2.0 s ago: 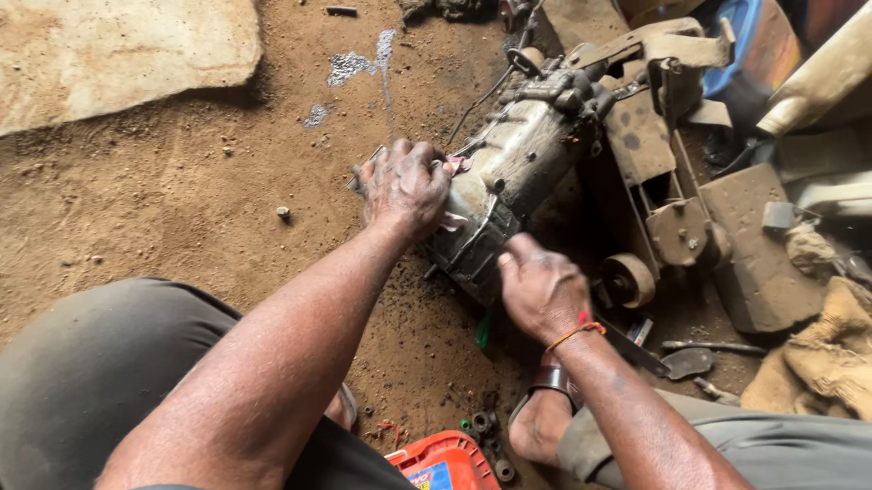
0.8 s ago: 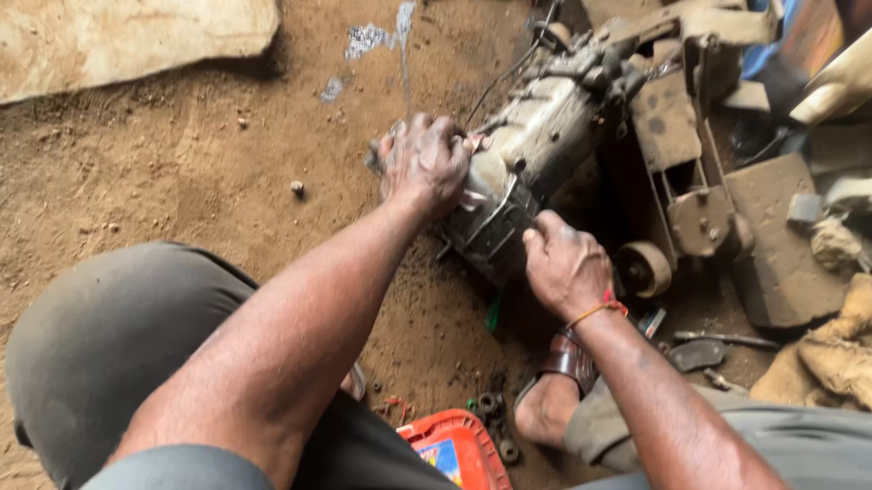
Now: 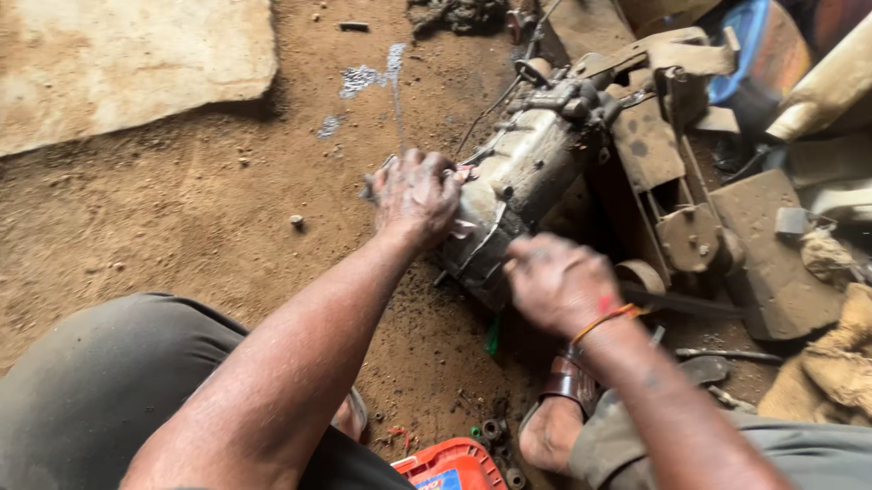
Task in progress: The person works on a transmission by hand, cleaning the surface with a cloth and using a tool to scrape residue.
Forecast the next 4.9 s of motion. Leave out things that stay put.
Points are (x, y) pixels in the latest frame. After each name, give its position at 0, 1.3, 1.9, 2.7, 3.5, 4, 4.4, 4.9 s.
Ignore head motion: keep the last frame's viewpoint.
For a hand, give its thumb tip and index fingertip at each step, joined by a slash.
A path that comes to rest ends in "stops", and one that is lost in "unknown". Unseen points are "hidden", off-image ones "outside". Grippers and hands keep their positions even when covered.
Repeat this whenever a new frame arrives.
pink cleaning cloth: (462, 191) (453, 178) (457, 177) (458, 177) (460, 177) (460, 173) (473, 178) (535, 307)
long flat metal scraper blade: (629, 290) (655, 195) (633, 215) (630, 237) (626, 218) (601, 223) (764, 191) (796, 205)
left hand: (456, 176)/(446, 172) (450, 181)/(448, 165) (451, 180)/(450, 164) (452, 182)/(452, 170) (453, 177)/(454, 169) (452, 174)/(451, 164) (452, 192)/(455, 195) (529, 329)/(549, 278)
right hand: (512, 263)/(517, 257) (514, 239)/(524, 229) (502, 258)/(508, 249) (508, 240)/(522, 234) (507, 224)/(511, 219) (483, 250)/(489, 239) (623, 173)/(641, 177) (637, 172)/(643, 173)

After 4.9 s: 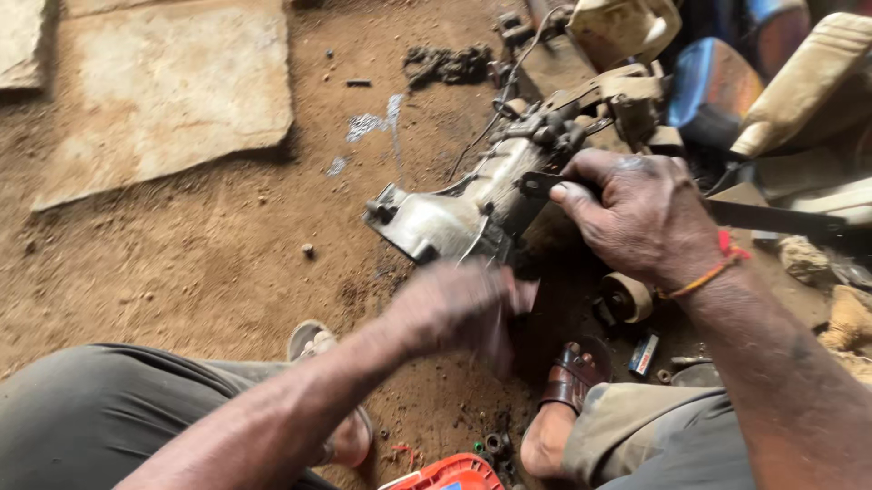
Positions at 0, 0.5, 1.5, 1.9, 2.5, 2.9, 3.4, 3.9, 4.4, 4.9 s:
pink cleaning cloth: (504, 320) (431, 390) (381, 293) (379, 293) (381, 296) (384, 296) (382, 294) (380, 294) (384, 294) (375, 292)
long flat metal scraper blade: (695, 208) (651, 239) (581, 276) (620, 289) (553, 276) (562, 288) (556, 267) (560, 249) (560, 250) (582, 236)
left hand: (499, 340)/(516, 292) (457, 355)/(482, 336) (426, 243)/(401, 242) (424, 244)/(400, 237) (423, 248)/(403, 235) (425, 251)/(404, 236) (420, 246)/(403, 231) (423, 251)/(403, 232) (423, 250)/(402, 231) (422, 231)/(412, 223)
right hand: (563, 189)/(573, 190) (555, 210)/(549, 196) (502, 247)/(502, 229) (527, 253)/(534, 239) (491, 241)/(500, 246) (502, 255)/(515, 250) (505, 243)/(498, 236) (512, 220)/(508, 224) (511, 223)/(504, 216) (530, 212)/(526, 204)

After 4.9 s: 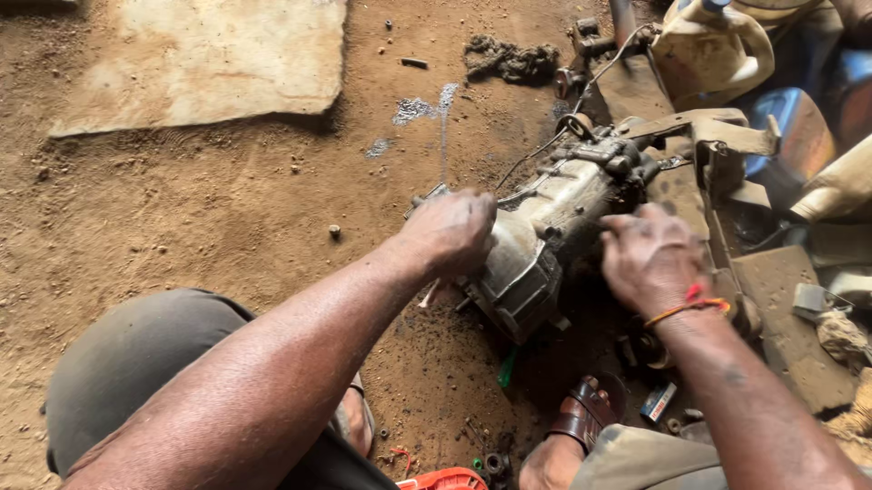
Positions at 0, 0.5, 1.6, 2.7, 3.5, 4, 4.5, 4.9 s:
long flat metal scraper blade: (661, 272) (650, 304) (676, 295) (690, 332) (664, 341) (660, 336) (666, 332) (667, 337)
left hand: (492, 238)/(478, 226) (493, 234)/(490, 220) (480, 255)/(487, 226) (475, 250)/(486, 225) (479, 241)/(488, 224) (476, 255)/(490, 223) stops
right hand: (607, 236)/(602, 227) (563, 253)/(565, 251) (614, 265)/(622, 265) (584, 282)/(600, 270) (572, 288)/(585, 278) (580, 290)/(589, 278) (582, 282)/(588, 273) (579, 283)/(585, 274)

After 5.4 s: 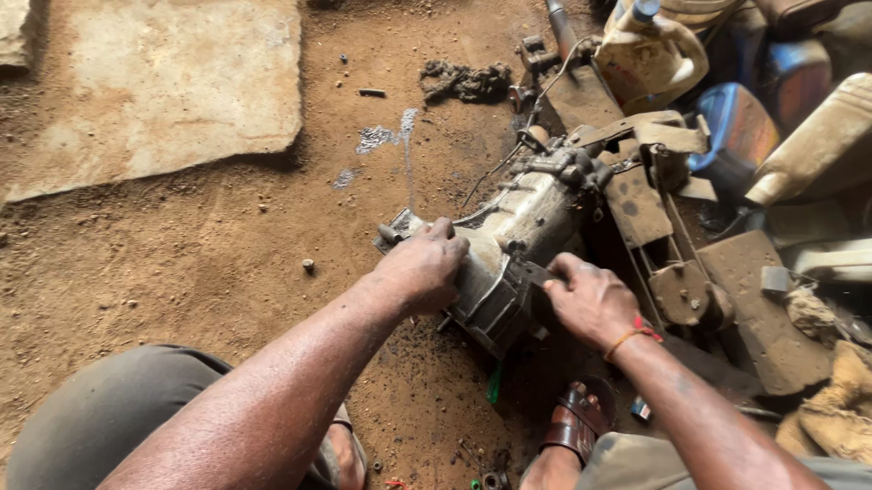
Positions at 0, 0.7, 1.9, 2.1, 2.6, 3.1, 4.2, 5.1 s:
long flat metal scraper blade: (638, 331) (603, 349) (609, 340) (637, 341) (607, 345) (612, 351) (637, 333) (607, 340)
right hand: (545, 279)/(551, 274) (536, 293)/(546, 282) (530, 284)/(535, 281) (550, 284)/(559, 280) (529, 282)/(537, 283) (534, 290)/(545, 288) (545, 277)/(556, 276) (531, 288)/(537, 264)

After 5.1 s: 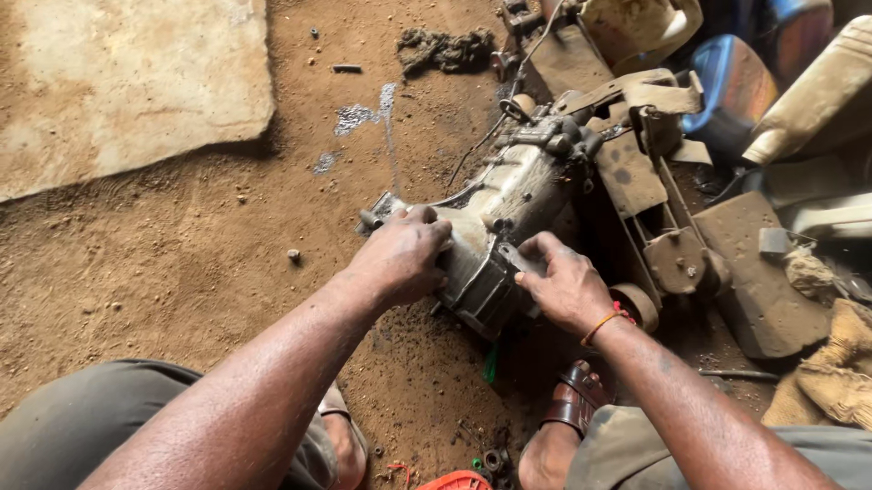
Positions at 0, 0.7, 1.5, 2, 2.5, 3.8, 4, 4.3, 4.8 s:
long flat metal scraper blade: (599, 324) (580, 344) (592, 322) (603, 322) (588, 340) (552, 366) (561, 353) (553, 365) (567, 342)
right hand: (519, 274)/(526, 248) (523, 258)/(517, 256) (539, 253)/(546, 236) (559, 236)/(566, 220) (535, 259)/(548, 245) (518, 263)/(530, 253) (539, 248)/(548, 239) (525, 256)/(536, 246) (533, 240)/(545, 228)

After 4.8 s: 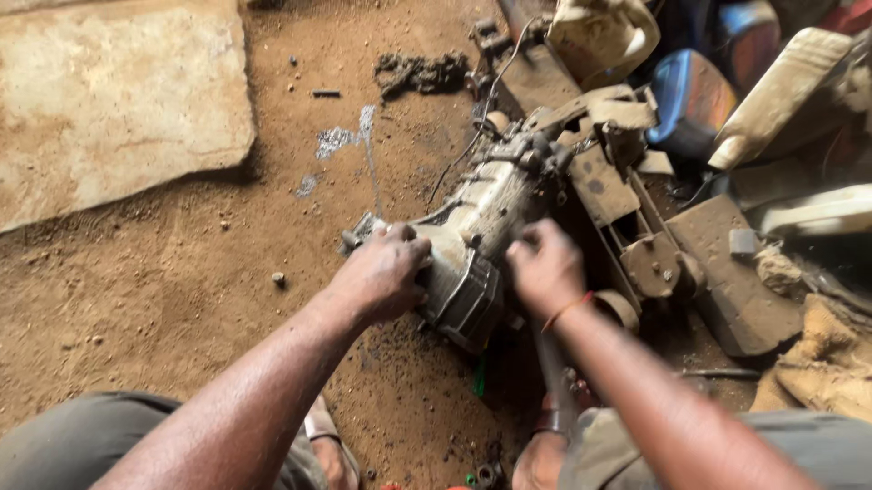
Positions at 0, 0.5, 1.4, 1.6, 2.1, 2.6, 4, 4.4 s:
long flat metal scraper blade: (548, 347) (537, 359) (549, 328) (551, 315) (546, 321) (570, 293) (581, 398) (568, 394)
left hand: (419, 297)/(422, 259) (420, 291)/(428, 256) (426, 301)/(426, 259) (421, 298)/(424, 256) (425, 302)/(430, 260) (429, 299)/(430, 254) (430, 281)/(420, 262) (436, 273)/(437, 243)
right hand: (511, 249)/(521, 237) (507, 257)/(517, 245) (522, 225)/(531, 213) (528, 215)/(536, 204) (528, 219)/(537, 205) (542, 213)/(548, 199) (514, 317)/(518, 287) (514, 307)/(517, 281)

